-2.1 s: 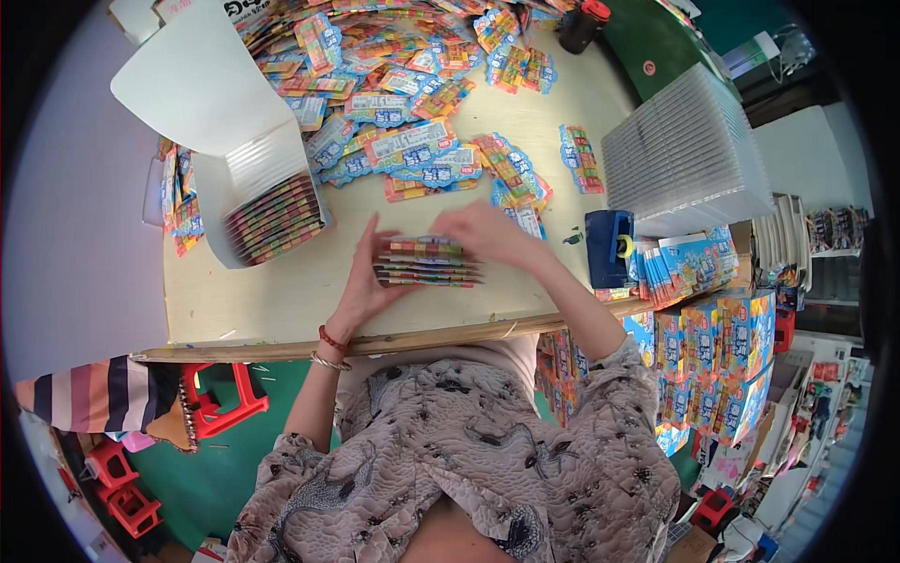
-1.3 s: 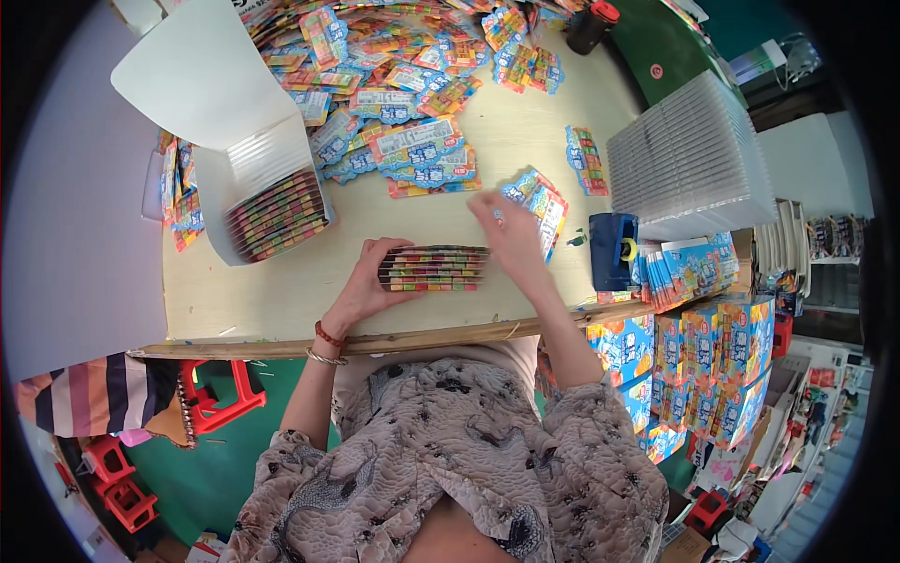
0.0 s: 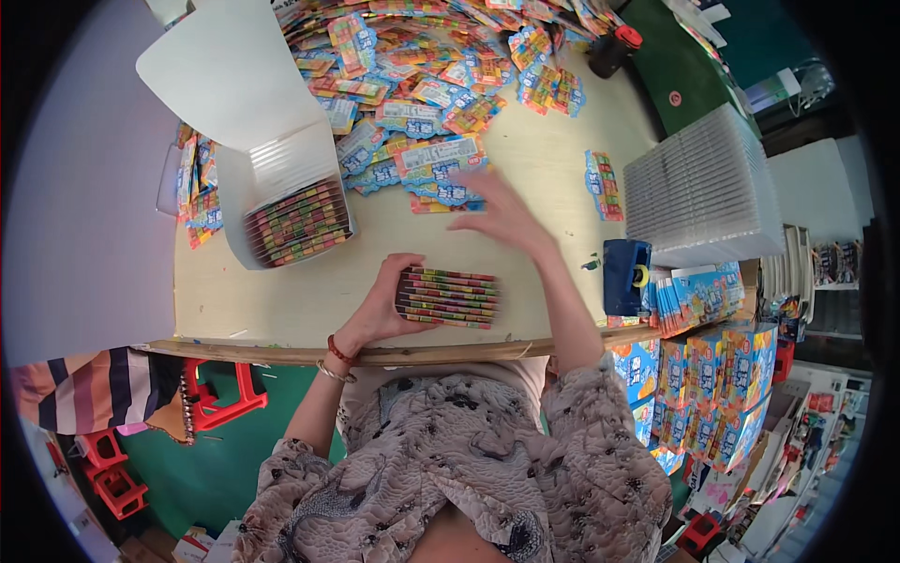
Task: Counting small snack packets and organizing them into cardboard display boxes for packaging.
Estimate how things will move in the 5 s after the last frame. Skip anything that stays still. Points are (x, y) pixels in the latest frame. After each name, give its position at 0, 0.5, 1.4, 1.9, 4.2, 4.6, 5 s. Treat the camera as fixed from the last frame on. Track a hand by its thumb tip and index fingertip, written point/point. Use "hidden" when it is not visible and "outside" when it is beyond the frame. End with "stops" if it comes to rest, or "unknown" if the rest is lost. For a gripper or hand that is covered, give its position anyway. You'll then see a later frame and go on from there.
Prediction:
stack of colorful snack packets: (447, 297) (446, 295) (460, 286) (434, 293) (285, 142) (282, 148) (283, 140)
small bunch of snack packets: (442, 162) (448, 153) (462, 252) (436, 263) hidden hidden hidden
left hand: (432, 324)/(416, 252) (431, 325)/(417, 260) (441, 325)/(402, 227) (419, 330)/(385, 242) (282, 187)/(260, 133) (278, 182)/(247, 138) (279, 172)/(252, 126)
right hand: (457, 224)/(452, 180) (477, 171)/(475, 156) (547, 273)/(514, 239) (514, 276)/(490, 245) (318, 168)/(313, 161) (304, 181)/(301, 175) (306, 175)/(301, 155)

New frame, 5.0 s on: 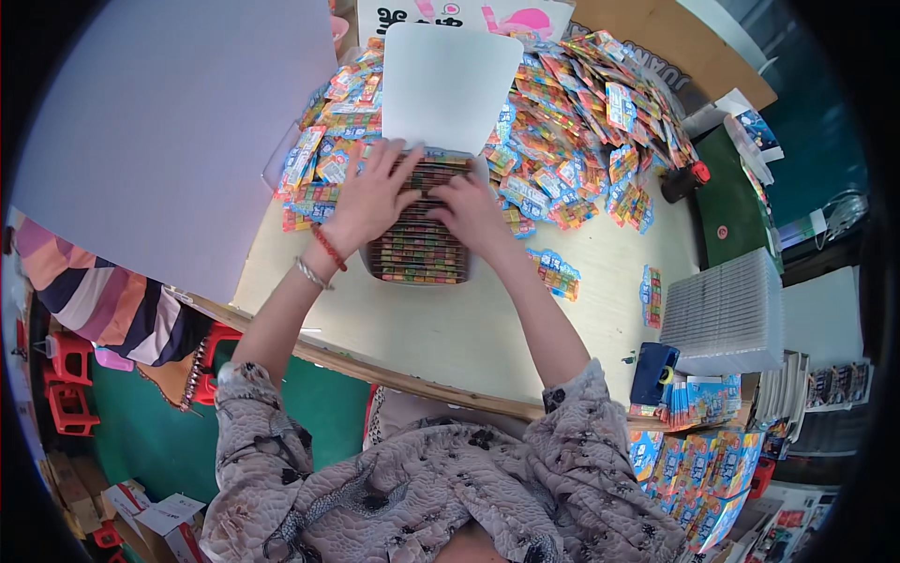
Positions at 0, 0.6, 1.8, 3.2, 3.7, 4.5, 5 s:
stack of colorful snack packets: (436, 175) (514, 290) (556, 276) (562, 289) (562, 289) (549, 278) (546, 279)
blue display box with white interior: (423, 217) (499, 329) (541, 312) (540, 316) (537, 310) (528, 303) (525, 301)
left hand: (415, 199)/(410, 147) (444, 311)/(450, 296) (556, 339)/(558, 289) (504, 328)/(503, 282) (480, 334)/(491, 296) (533, 374)/(552, 339) (516, 371)/(537, 340)
right hand: (438, 213)/(441, 194) (562, 337)/(568, 314) (579, 269)/(578, 268) (537, 258)/(531, 250) (545, 240)/(548, 233) (563, 328)/(565, 323) (545, 329)/(588, 315)

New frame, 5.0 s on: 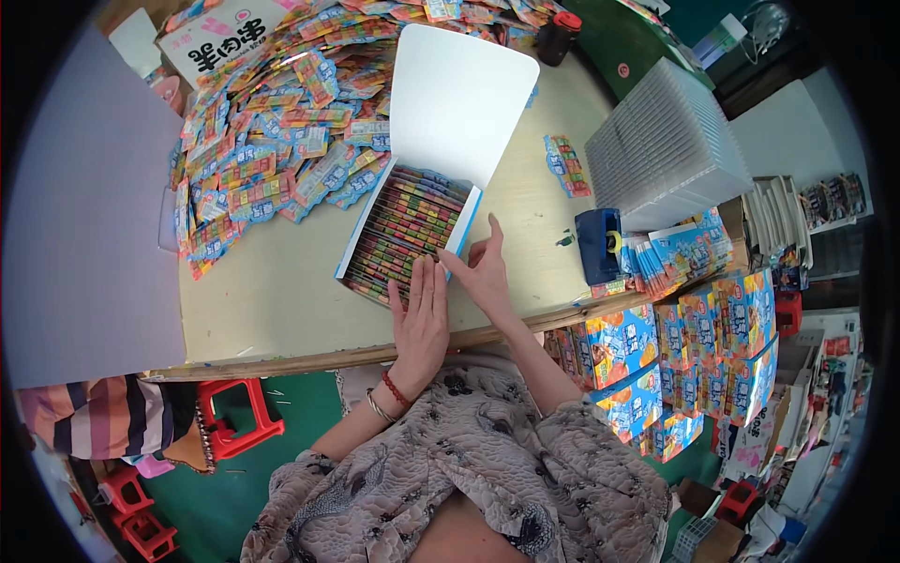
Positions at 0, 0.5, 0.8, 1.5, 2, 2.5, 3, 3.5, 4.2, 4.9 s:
blue display box with white interior: (409, 234) (425, 237) (420, 237) (417, 253) (421, 258) (424, 265) (421, 259) (420, 251) (434, 244) (431, 244)
strip of clear tape: hidden hidden hidden hidden hidden hidden hidden hidden (627, 252) (591, 292)
left hand: (432, 306)/(434, 267) (418, 254)/(403, 217) (376, 176)/(380, 157) (368, 300)/(369, 258) (362, 309)/(356, 259) (378, 319)/(373, 298) (383, 323)/(391, 299) (406, 327)/(415, 313) (428, 311)/(434, 294) (425, 310)/(434, 294)
right hand: (444, 251)/(491, 215) (460, 175)/(458, 177) (463, 179)/(455, 172) (446, 299)/(456, 248) (447, 314)/(446, 250) (466, 323)/(461, 286) (459, 324)/(452, 309) (450, 327)/(448, 313) (632, 255)/(626, 262) (586, 290)/(582, 289)

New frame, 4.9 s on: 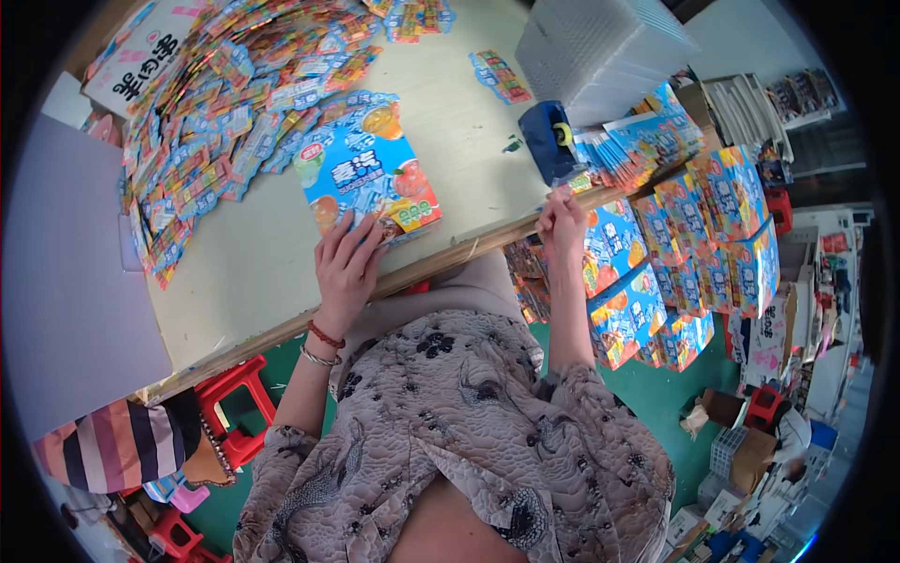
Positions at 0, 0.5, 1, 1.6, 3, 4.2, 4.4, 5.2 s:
blue display box with white interior: (367, 177) (367, 174) (370, 175) (364, 182) (709, 341) hidden hidden hidden
strip of clear tape: (557, 194) (404, 239) (400, 242) hidden hidden hidden hidden hidden
left hand: (378, 248)/(381, 227) (381, 252)/(391, 222) (397, 242)/(391, 218) (336, 230)/(302, 203) (365, 257)/(376, 240) (261, 89)/(263, 81) (247, 40)/(236, 48) (229, 17)/(208, 22)
right hand: (552, 193)/(546, 194) (400, 233)/(402, 247) (407, 246)/(395, 245) (410, 167)/(405, 174) (710, 363)/(711, 352) (365, 4)/outside outside outside

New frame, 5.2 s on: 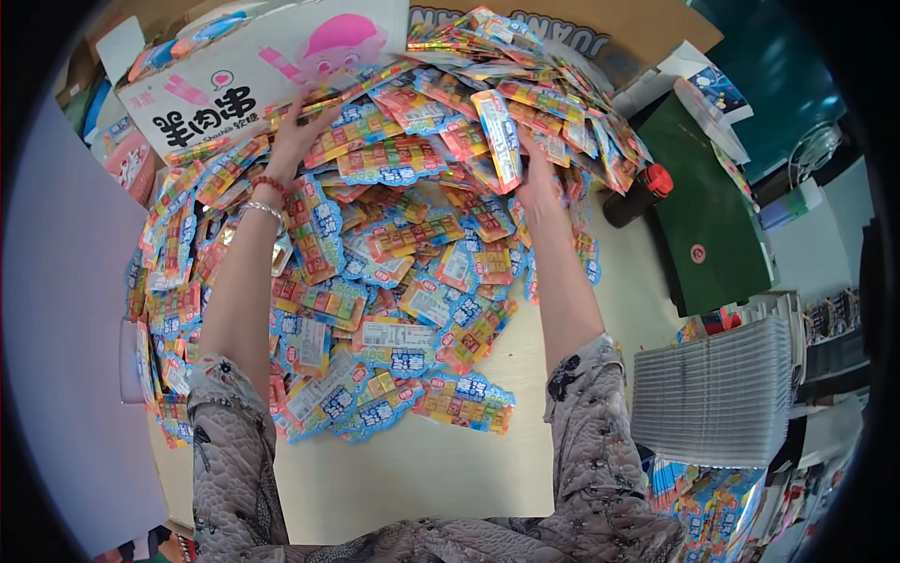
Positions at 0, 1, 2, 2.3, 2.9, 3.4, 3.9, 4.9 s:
large heap of loose snack packets: (411, 141) (436, 195) (410, 386) (441, 391) (441, 391) (441, 391) (441, 391) hidden
blue display box with white interior: hidden hidden hidden (707, 441) (707, 441) (707, 418) (724, 411) outside
left hand: (331, 109)/(303, 90) (377, 253)/(361, 217) (334, 418)/(330, 353) (384, 519)/(378, 500) (398, 537)/(404, 520) (391, 538)/(398, 523) (395, 537)/(400, 522) outside/(434, 480)
right hand: (515, 124)/(505, 127) (499, 210)/(496, 207) (512, 390)/(510, 378) (724, 475)/(726, 463) (686, 414)/(714, 410) (727, 382)/(742, 390) (687, 400)/(721, 409) outside/(536, 545)

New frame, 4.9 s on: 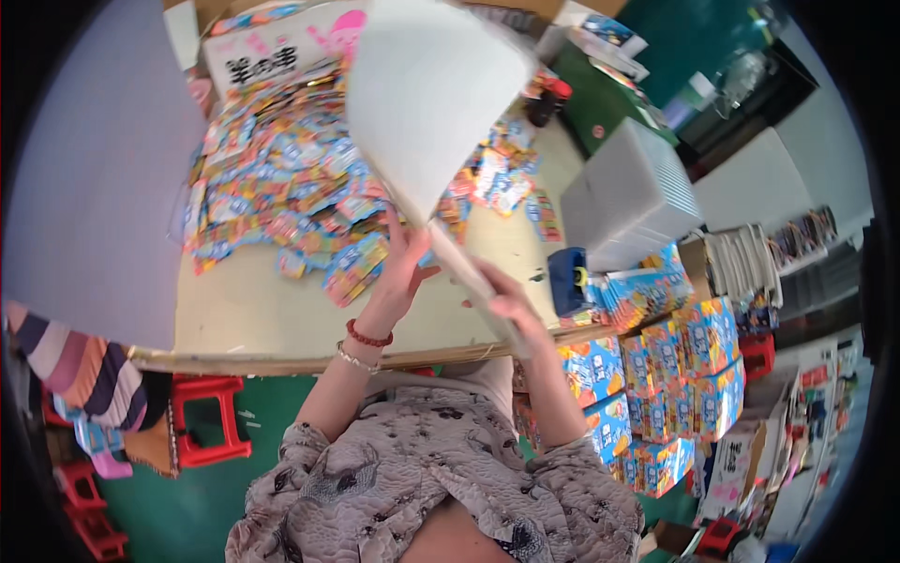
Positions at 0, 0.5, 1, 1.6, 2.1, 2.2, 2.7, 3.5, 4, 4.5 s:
blue display box with white interior: (447, 246) (408, 268) (410, 293) (404, 289) (409, 285) (411, 285) (407, 290) stops
clear ribbed plastic tray: hidden hidden hidden hidden (661, 172) (661, 172) (658, 166) (659, 167) (658, 163) (729, 107)
left hand: (431, 244)/(399, 206) (372, 276)/(350, 241) (329, 326)/(331, 277) (408, 347)/(410, 325) (408, 343)/(410, 322) (403, 338)/(410, 318) (404, 333)/(412, 320) (485, 322)/(500, 305) (642, 227)/(668, 204) (616, 203)/(593, 143)
right hand: (504, 303)/(476, 254) (451, 256)/(454, 258) (478, 275)/(486, 262) (414, 288)/(404, 281) (637, 217)/(638, 210) (675, 209)/(678, 203) (677, 209)/(677, 207) (673, 207)/(676, 208) (683, 176)/(680, 176) (791, 152)/(784, 144)

